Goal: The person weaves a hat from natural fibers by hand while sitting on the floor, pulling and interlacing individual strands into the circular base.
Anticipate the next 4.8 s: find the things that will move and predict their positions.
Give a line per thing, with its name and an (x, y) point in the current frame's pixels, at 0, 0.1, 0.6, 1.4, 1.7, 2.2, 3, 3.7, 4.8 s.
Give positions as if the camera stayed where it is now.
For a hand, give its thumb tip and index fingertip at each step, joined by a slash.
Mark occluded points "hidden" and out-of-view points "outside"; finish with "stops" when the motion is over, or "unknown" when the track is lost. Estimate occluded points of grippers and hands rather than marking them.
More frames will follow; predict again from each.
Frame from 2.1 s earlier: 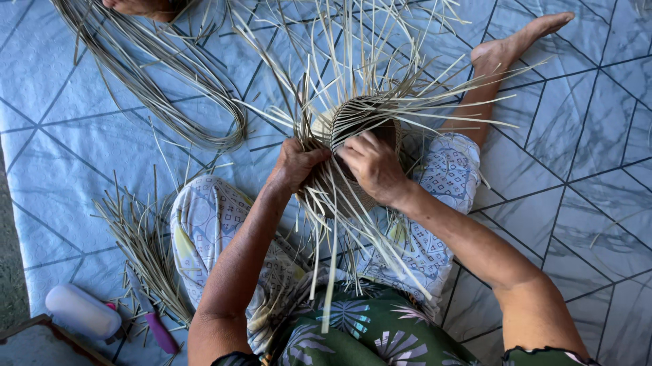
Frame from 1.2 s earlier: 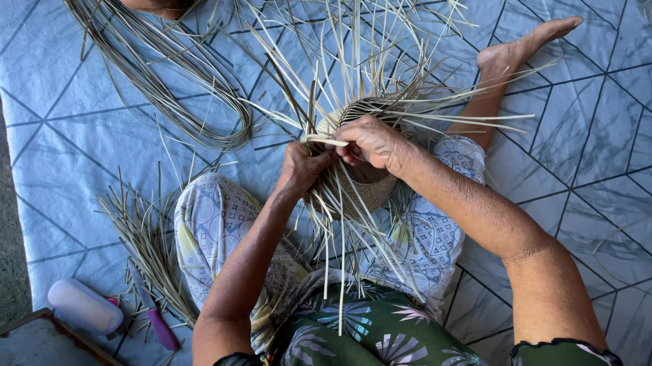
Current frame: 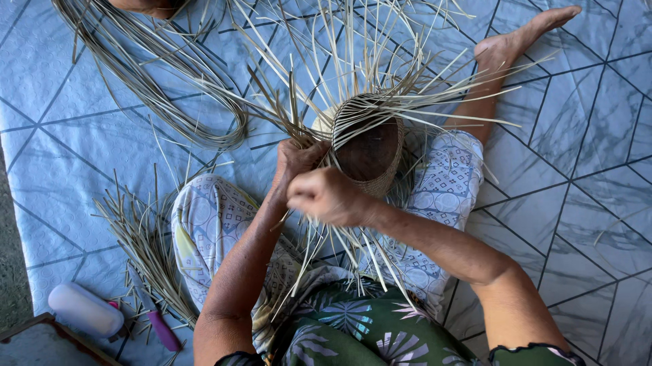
left hand: (327, 147)/(322, 150) (327, 146)/(322, 153) (272, 152)/(273, 154) (296, 188)/(291, 187) (286, 198)/(287, 205) (288, 200)/(288, 207) (288, 190)/(288, 190) (296, 189)/(295, 193) (299, 183)/(291, 173)
right hand: (288, 199)/(291, 201) (257, 232)/(268, 232) (238, 253)/(251, 251) (275, 235)/(266, 231) (319, 200)/(310, 190) (299, 210)/(297, 214) (453, 170)/(455, 166) (310, 153)/(306, 163) (279, 199)/(280, 188)

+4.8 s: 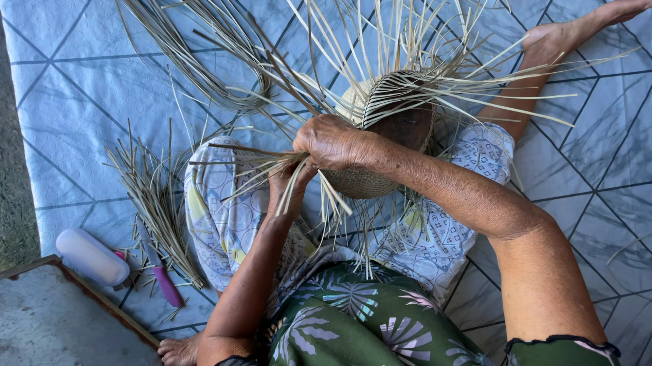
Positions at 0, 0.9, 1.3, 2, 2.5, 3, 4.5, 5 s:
left hand: (322, 159)/(314, 148) (326, 163)/(322, 168) (317, 159)/(324, 166) (315, 156)/(323, 164) (329, 162)/(321, 161) (329, 164)/(327, 166) (326, 155)/(327, 160) (338, 159)/(332, 155)
right hand: (300, 174)/(302, 163) (305, 156)/(317, 155) (321, 169)/(328, 169) (324, 165)/(330, 167) (319, 151)/(320, 154) (307, 148)/(317, 152) (323, 152)/(326, 154) (316, 139)/(338, 131)

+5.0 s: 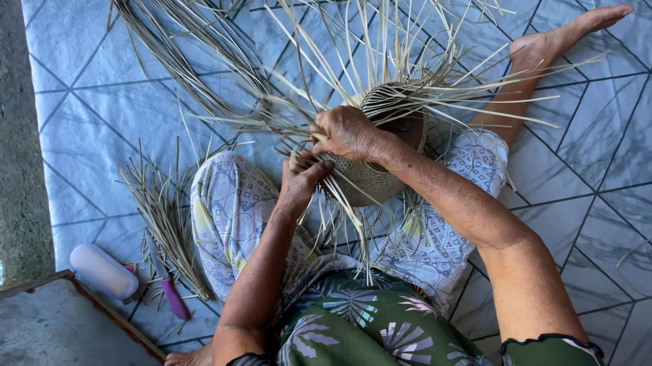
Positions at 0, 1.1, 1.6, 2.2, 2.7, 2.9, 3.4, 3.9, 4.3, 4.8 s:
left hand: (333, 166)/(327, 163) (332, 152)/(333, 156) (333, 158)/(332, 151) (340, 153)/(336, 154) (335, 150)/(331, 151) (331, 154)/(330, 159) (330, 146)/(333, 147) (337, 153)/(336, 152) (335, 151)/(335, 153) (342, 146)/(335, 147)
right hand: (312, 149)/(332, 140) (340, 149)/(334, 156) (318, 142)/(343, 138) (336, 151)/(338, 150) (343, 167)/(346, 167) (326, 135)/(328, 142) (338, 154)/(338, 153) (333, 142)/(334, 145) (337, 142)/(341, 139) (333, 128)/(334, 135)

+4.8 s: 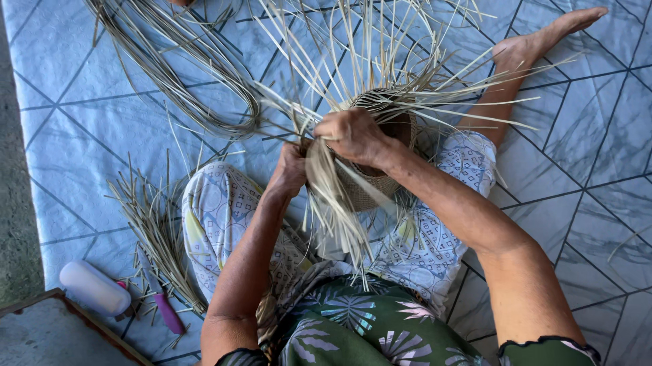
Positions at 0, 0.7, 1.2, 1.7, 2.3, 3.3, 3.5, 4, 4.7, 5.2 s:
left hand: (332, 153)/(326, 154) (344, 155)/(334, 151) (333, 145)/(332, 146) (334, 143)/(335, 145) (340, 144)/(333, 143) (341, 145)/(338, 141) (338, 141)/(332, 149) (331, 145)/(326, 142) (342, 135)/(336, 139) (344, 138)/(339, 141)
right hand: (322, 136)/(324, 142) (329, 131)/(331, 134) (346, 156)/(347, 158) (344, 154)/(342, 152) (324, 134)/(330, 130) (331, 137)/(333, 135) (343, 149)/(342, 151) (324, 130)/(323, 130) (353, 155)/(352, 157) (331, 120)/(337, 123)

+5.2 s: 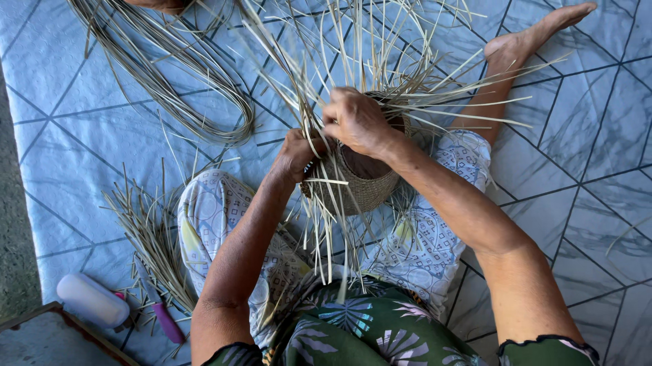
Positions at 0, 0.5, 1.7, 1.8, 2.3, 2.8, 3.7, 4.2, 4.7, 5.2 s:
left hand: (338, 142)/(333, 145) (335, 142)/(329, 143) (340, 144)/(331, 144) (338, 145)/(328, 144) (339, 145)/(331, 143) (338, 144)/(330, 143) (342, 142)/(332, 143) (340, 144)/(331, 139) (340, 140)/(337, 139) (323, 144)/(315, 146)
right hand: (324, 125)/(330, 128) (340, 131)/(338, 133) (355, 148)/(351, 149) (350, 141)/(348, 141) (358, 131)/(363, 134) (347, 138)/(354, 143) (308, 130)/(331, 136) (339, 168)/(342, 137) (332, 156)/(332, 151) (248, 237)/(266, 231)

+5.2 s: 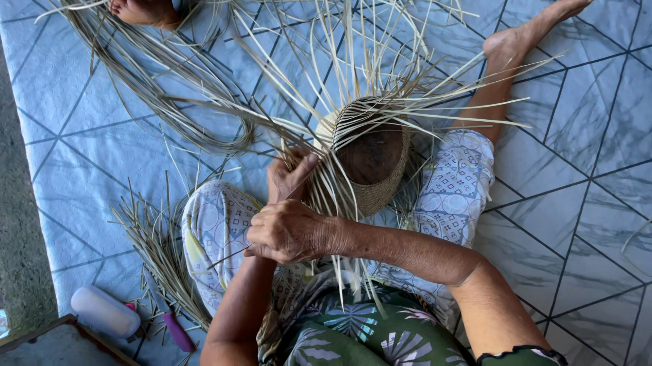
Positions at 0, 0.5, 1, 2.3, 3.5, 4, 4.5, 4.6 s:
left hand: (318, 153)/(310, 154) (308, 186)/(302, 187) (301, 191)/(300, 191) (305, 186)/(297, 189) (297, 186)/(291, 190) (300, 191)/(295, 192) (297, 189)/(291, 202) (299, 187)/(294, 191)
right hand: (245, 249)/(264, 242) (239, 271)/(244, 260) (326, 170)/(330, 190) (284, 195)/(287, 193) (285, 181)/(282, 170) (289, 171)/(289, 182) (300, 177)/(290, 186) (284, 172)/(282, 173)

